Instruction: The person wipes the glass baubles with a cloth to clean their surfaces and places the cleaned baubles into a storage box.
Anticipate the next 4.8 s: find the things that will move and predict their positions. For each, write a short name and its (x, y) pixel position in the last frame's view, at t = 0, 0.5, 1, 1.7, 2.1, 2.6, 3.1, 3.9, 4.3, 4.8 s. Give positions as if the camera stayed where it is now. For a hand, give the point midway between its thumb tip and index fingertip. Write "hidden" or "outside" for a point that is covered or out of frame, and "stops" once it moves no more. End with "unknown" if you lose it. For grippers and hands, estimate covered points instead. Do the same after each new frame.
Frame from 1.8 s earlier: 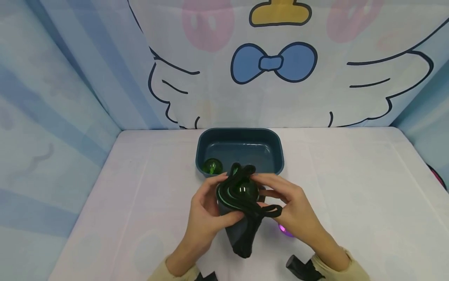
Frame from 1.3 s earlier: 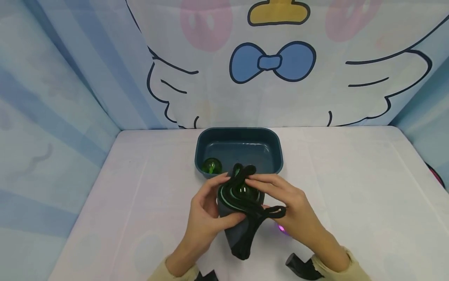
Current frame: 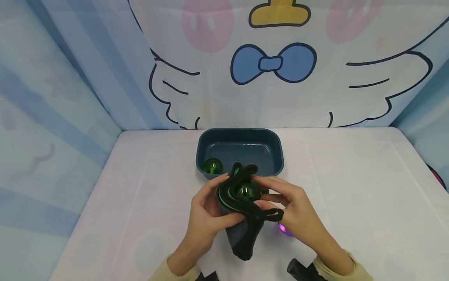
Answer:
dark gray and green cloth: (241, 214) (241, 214) (241, 214) (243, 216) (241, 213) (244, 216) (243, 212) (227, 213) (222, 216) (221, 220)
green glass bauble: (248, 192) (245, 188) (243, 188) (246, 191) (242, 188) (254, 195) (249, 189) (258, 180) (248, 169) (239, 163)
left hand: (239, 193) (238, 191) (238, 192) (239, 192) (236, 189) (242, 196) (240, 192) (223, 193) (218, 196) (218, 200)
right hand: (254, 189) (251, 194) (253, 190) (255, 189) (254, 194) (256, 192) (255, 188) (257, 168) (251, 159) (242, 156)

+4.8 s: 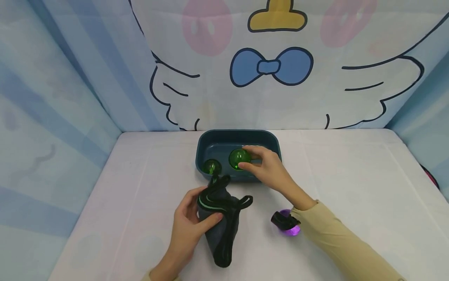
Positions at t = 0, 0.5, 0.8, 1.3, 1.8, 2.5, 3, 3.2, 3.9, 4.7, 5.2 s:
dark gray and green cloth: (220, 219) (223, 223) (226, 225) (229, 229) (230, 228) (228, 222) (226, 221) (226, 221) (227, 222) (230, 221) (235, 215)
green glass bauble: (240, 160) (240, 162) (241, 163) (241, 164) (226, 156) stops
purple glass bauble: (290, 224) (290, 224) (290, 224) (290, 224) (290, 224) (290, 224) (290, 224) (290, 224) (295, 222) (285, 204) (279, 196)
left hand: (218, 200) (220, 203) (222, 205) (226, 208) (228, 208) (227, 205) (224, 206) (224, 206) (223, 205) (225, 205) (230, 201)
right hand: (242, 156) (240, 158) (240, 160) (239, 159) (244, 156) (261, 170) (270, 206) (273, 216) (283, 221) (273, 203) (267, 191)

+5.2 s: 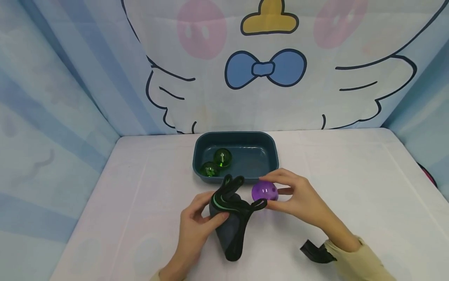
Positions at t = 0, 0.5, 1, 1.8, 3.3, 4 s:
dark gray and green cloth: (232, 216) (239, 212) (244, 209) (246, 209) (240, 206) (238, 207)
purple glass bauble: (265, 194) (253, 188) (248, 187) (245, 191) (239, 191) (236, 190)
left hand: (226, 202) (233, 196) (238, 192) (244, 191) (239, 193) (234, 190)
right hand: (263, 192) (254, 185) (247, 183) (246, 186) (249, 186) (249, 195)

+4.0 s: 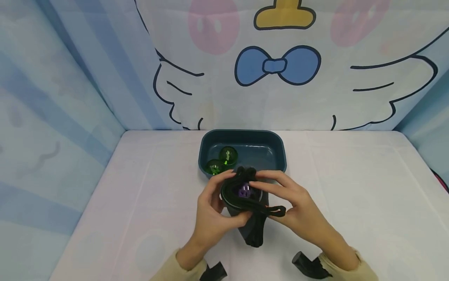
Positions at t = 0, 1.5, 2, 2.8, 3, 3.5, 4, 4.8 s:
purple glass bauble: (246, 191) (254, 196) (253, 194) stops

